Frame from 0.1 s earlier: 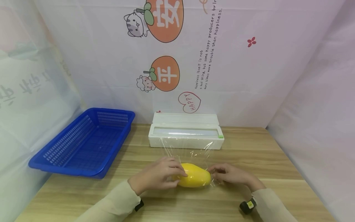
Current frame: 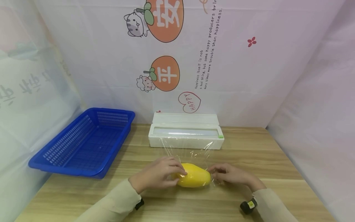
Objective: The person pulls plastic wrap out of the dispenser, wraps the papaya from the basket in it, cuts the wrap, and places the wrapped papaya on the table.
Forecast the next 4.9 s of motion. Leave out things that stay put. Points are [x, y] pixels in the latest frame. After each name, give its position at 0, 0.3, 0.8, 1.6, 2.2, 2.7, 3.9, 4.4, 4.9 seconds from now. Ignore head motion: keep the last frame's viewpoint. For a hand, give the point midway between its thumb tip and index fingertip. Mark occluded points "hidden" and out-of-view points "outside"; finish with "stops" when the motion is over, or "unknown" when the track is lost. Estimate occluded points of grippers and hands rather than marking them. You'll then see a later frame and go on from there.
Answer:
yellow papaya: [192, 175] [191, 174] [191, 172] [190, 169] [189, 168] [189, 168] [190, 158] [190, 156] [190, 155]
clear plastic wrap sheet: [189, 160] [188, 160] [189, 159] [189, 157] [189, 156] [189, 156] [189, 152] stops
left hand: [186, 178] [185, 175] [185, 172] [185, 170] [185, 168] [184, 168] [184, 156] [183, 154] [182, 149]
right hand: [214, 174] [219, 171] [214, 169] [201, 173] [201, 171] [202, 169] [203, 156] [203, 153] [204, 152]

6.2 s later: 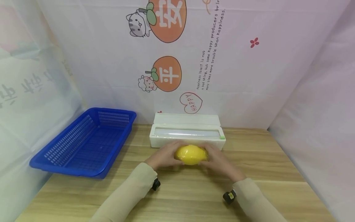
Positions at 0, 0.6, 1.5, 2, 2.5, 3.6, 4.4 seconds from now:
clear plastic wrap sheet: [191, 151] [190, 148] [191, 149] [193, 149] [194, 148] [205, 153] [205, 153]
left hand: [190, 154] [187, 151] [188, 151] [188, 150] [189, 150] [210, 137] [225, 136]
right hand: [202, 155] [202, 152] [204, 148] [220, 135] [223, 133] stops

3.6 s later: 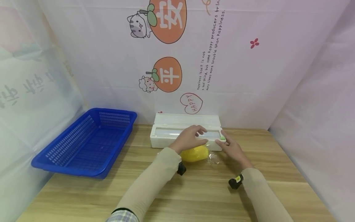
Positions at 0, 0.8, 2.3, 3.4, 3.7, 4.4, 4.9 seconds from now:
green slide cutter: [223, 139] [222, 138] [218, 138] [209, 138] [208, 138] [202, 138] [196, 137]
left hand: [210, 137] [225, 136] [221, 139] [212, 138] [211, 138] [206, 138] [199, 137]

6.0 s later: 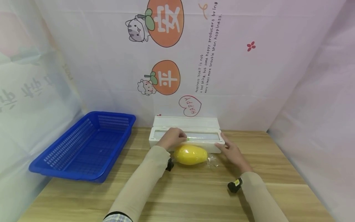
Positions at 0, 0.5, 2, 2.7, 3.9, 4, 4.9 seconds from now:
green slide cutter: [187, 139] [184, 139] [169, 139] [165, 139] [157, 138] [156, 138] [153, 138]
left hand: [190, 139] [188, 139] [172, 138] [168, 138] [159, 138] stops

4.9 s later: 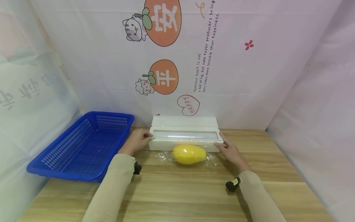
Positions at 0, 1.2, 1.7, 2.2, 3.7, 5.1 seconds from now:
left hand: [155, 137] [154, 136] [167, 139] [184, 153] [183, 157] [184, 161]
right hand: [221, 136] [223, 135] [217, 139] [199, 154] [199, 159] [201, 163]

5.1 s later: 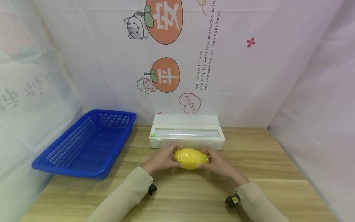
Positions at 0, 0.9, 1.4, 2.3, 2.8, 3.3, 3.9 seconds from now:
yellow papaya: [191, 158] [191, 160] [190, 164] [191, 166] [191, 167] [191, 163] [192, 162]
clear plastic wrap sheet: [191, 154] [191, 155] [190, 159] [190, 163] [191, 165] [191, 162] [193, 161]

